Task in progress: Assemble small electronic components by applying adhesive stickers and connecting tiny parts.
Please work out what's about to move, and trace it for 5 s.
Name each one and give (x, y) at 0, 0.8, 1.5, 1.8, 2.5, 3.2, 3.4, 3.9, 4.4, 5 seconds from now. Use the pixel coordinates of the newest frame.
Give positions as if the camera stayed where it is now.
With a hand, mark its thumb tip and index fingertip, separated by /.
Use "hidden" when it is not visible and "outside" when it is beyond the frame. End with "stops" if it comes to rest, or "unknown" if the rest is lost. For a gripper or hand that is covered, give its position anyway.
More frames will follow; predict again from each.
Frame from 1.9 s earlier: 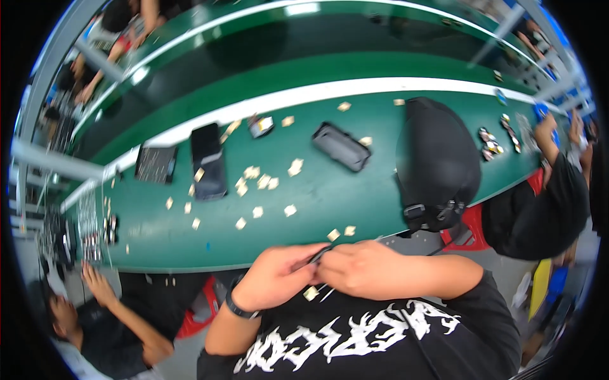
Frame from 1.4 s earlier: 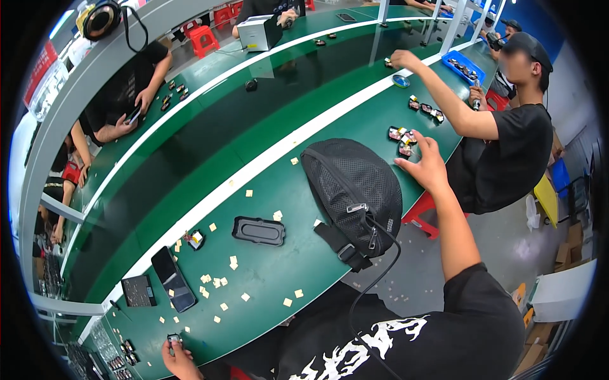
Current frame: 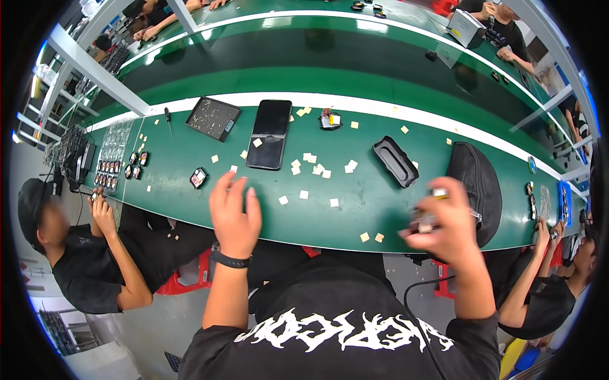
small black electronic module: (422, 224) (350, 206) (360, 223) (359, 228) (365, 239) (370, 235) (372, 237) (375, 247) (299, 212) (220, 177)
small black electronic module: (425, 215) (369, 207) (381, 219) (381, 219) (381, 219) (381, 219) (381, 219) (381, 219) (380, 220) (381, 231)
small black electronic module: (438, 197) (377, 188) (379, 197) stops
thin metal tweezers: hidden hidden hidden hidden (400, 251) (404, 251) hidden hidden hidden (400, 231)
left hand: (249, 194)/(243, 181) (355, 215)/(360, 192) (356, 233)/(362, 210) (353, 238)/(360, 212) (356, 247)/(377, 230) (362, 245)/(376, 230) (361, 248)/(376, 231) (367, 265)/(384, 243) (299, 218)/(295, 201) (225, 182)/(213, 169)
right hand: (415, 229)/(427, 204) (354, 225)/(357, 195) (385, 245)/(383, 239) (389, 245)/(383, 238) (385, 252)/(388, 248) (380, 254)/(387, 244) (378, 250)/(381, 242) (375, 254)/(397, 241) (384, 236)/(399, 213) (379, 248)/(387, 219)

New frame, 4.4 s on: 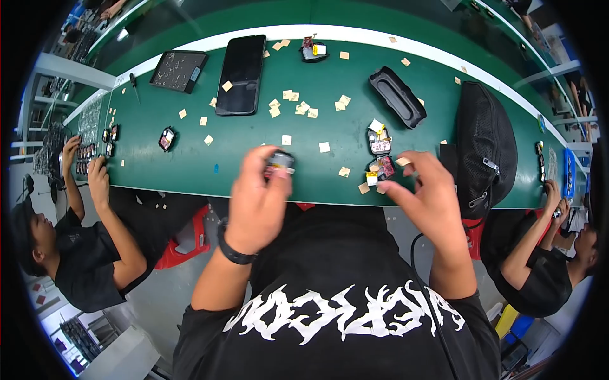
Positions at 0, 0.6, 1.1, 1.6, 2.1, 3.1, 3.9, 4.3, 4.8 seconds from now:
small black electronic module: (280, 163) (186, 134) stops
small black electronic module: (381, 168) (383, 181) (342, 181) (344, 167) (359, 172) (358, 183) (363, 187) (367, 192) (380, 213)
thin metal tweezers: hidden (406, 182) (416, 160) (396, 210) (391, 218) hidden hidden hidden hidden
left hand: (282, 170)/(276, 150) (193, 140)/(178, 127) (332, 166)/(346, 154) (343, 175)/(335, 156) (354, 184)/(348, 167) (356, 188)/(347, 174) (356, 192)/(355, 176) (359, 202)/(371, 170) (362, 228)/(385, 192)
right hand: (386, 187)/(404, 159) (382, 202)/(390, 167) (409, 171)/(401, 172) (387, 195)/(385, 187) (373, 191)/(386, 188) (373, 195)/(378, 190) (373, 198)/(384, 183) (378, 215)/(380, 191) (385, 234)/(388, 222)

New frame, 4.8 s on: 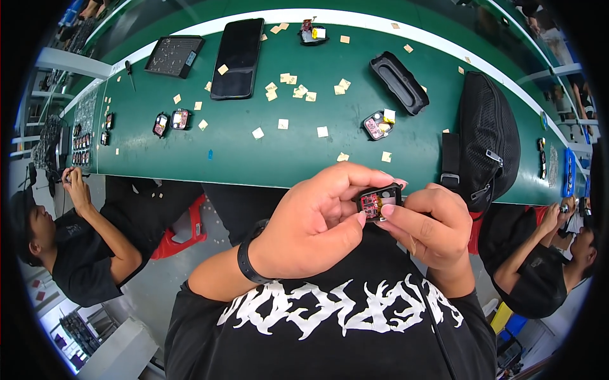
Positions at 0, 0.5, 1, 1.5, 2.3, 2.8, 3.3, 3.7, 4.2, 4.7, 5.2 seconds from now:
small black electronic module: (379, 201) (375, 200) (367, 199) (367, 208) (380, 195) (314, 158) (166, 146) stops
small black electronic module: (378, 124) (378, 124) (378, 124) (378, 124) (378, 124) (378, 124) (378, 127) (374, 136) (398, 150) (384, 161) (383, 157)
left hand: (360, 216)/(385, 179) (362, 212)/(383, 184) (363, 204)/(378, 179) (345, 208)/(371, 184) (343, 216)/(383, 182) (299, 162)/(313, 143) (154, 150)/(154, 138) (337, 155)/(341, 134) (365, 155)/(372, 143) (370, 168)/(381, 154) (370, 170)/(371, 141)
right hand: (384, 224)/(387, 211) (379, 221)/(389, 204) (371, 224)/(377, 197) (367, 227)/(371, 197) (378, 225)/(370, 207) (374, 189)/(379, 164) (369, 145)/(395, 124) (368, 154)/(387, 130) (387, 160)/(403, 132) (386, 176)/(388, 146) (416, 169)/(387, 180)

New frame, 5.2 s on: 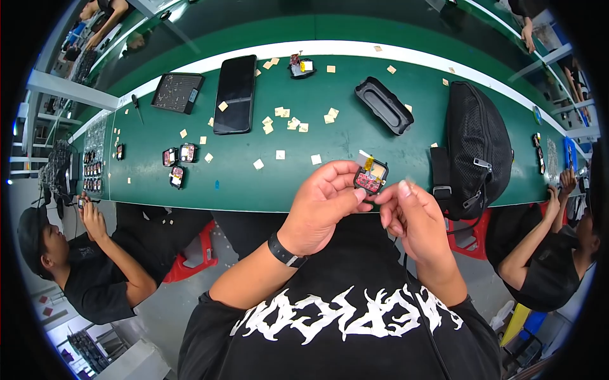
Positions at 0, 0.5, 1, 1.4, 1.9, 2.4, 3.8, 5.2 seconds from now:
small black electronic module: (370, 178) (357, 180) (365, 192) (361, 194) (359, 194) (363, 198) (363, 219) hidden
thin metal tweezers: hidden (391, 244) (399, 224) hidden hidden hidden hidden hidden
left hand: (360, 191)/(360, 164) (359, 192)/(354, 171) (359, 204)/(368, 180) (355, 201)/(364, 182) (358, 200)/(366, 184) (360, 211)/(371, 187) (342, 233)/(369, 197) (219, 166)/(211, 154)
right hand: (404, 185)/(378, 198) (389, 219)/(379, 213) (377, 200)/(386, 200) (385, 206)/(392, 191) (375, 204)/(381, 201) (372, 206)/(379, 196) (373, 240)/(373, 229) (518, 161)/(518, 160)

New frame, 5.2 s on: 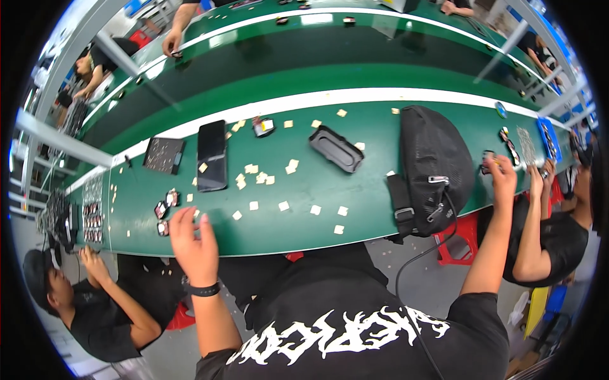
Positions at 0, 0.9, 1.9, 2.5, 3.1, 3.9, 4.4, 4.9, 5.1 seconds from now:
small black electronic module: (488, 162) (343, 236) (311, 239) (291, 244) (295, 242) (297, 245) (306, 247) (313, 253) (312, 251)
small black electronic module: hidden (487, 167) (344, 217) (334, 198) stops
left hand: (205, 218)/(198, 208) (337, 240)/(349, 225) (316, 248)/(317, 231) (303, 252)/(300, 236) (303, 250)/(307, 236) (306, 256)/(320, 245) (309, 256)/(323, 245) (313, 264)/(322, 244) (319, 270)/(328, 248)
right hand: (488, 164)/(489, 163) (468, 187)/(474, 181) (356, 213)/(358, 201) (350, 235)/(340, 232) (331, 248)/(331, 244) (335, 254)/(338, 238) (329, 254)/(328, 246) (326, 256)/(327, 244) (322, 251)/(328, 238)

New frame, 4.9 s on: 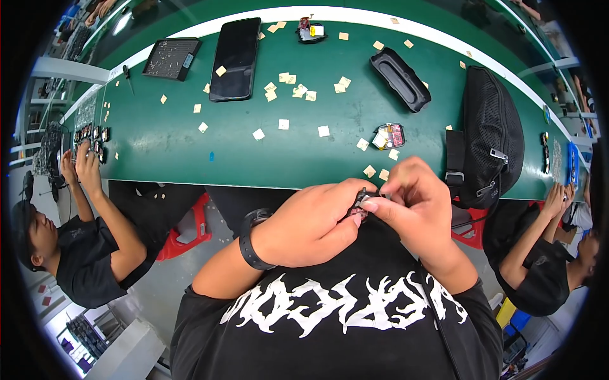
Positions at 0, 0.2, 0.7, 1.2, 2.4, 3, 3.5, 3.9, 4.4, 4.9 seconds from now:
small black electronic module: (363, 201) (360, 198) (361, 198) (366, 212) (180, 148) (162, 132) stops
small black electronic module: (389, 136) (389, 136) (389, 136) (389, 136) (388, 137) (357, 147) (339, 156) (355, 169) (367, 179) (371, 196)
thin metal tweezers: hidden hidden hidden hidden hidden hidden (394, 190) (394, 184) (402, 188) (409, 192)
left hand: (352, 214)/(367, 189) (357, 221)/(373, 196) (354, 210)/(360, 184) (352, 234)/(374, 182) (180, 147)/(181, 142) (364, 196)/(364, 138) (349, 165)/(363, 168) (359, 176)/(367, 186) (367, 190)/(375, 190) (368, 208)/(376, 215)
right hand: (370, 205)/(375, 191) (366, 199)/(374, 184) (371, 199)/(371, 188) (396, 232)/(400, 215) (392, 159)/(393, 122) (343, 161)/(359, 142) (386, 160)/(385, 193) (381, 180)/(383, 182) (386, 191)/(397, 187) (386, 202)/(386, 179)

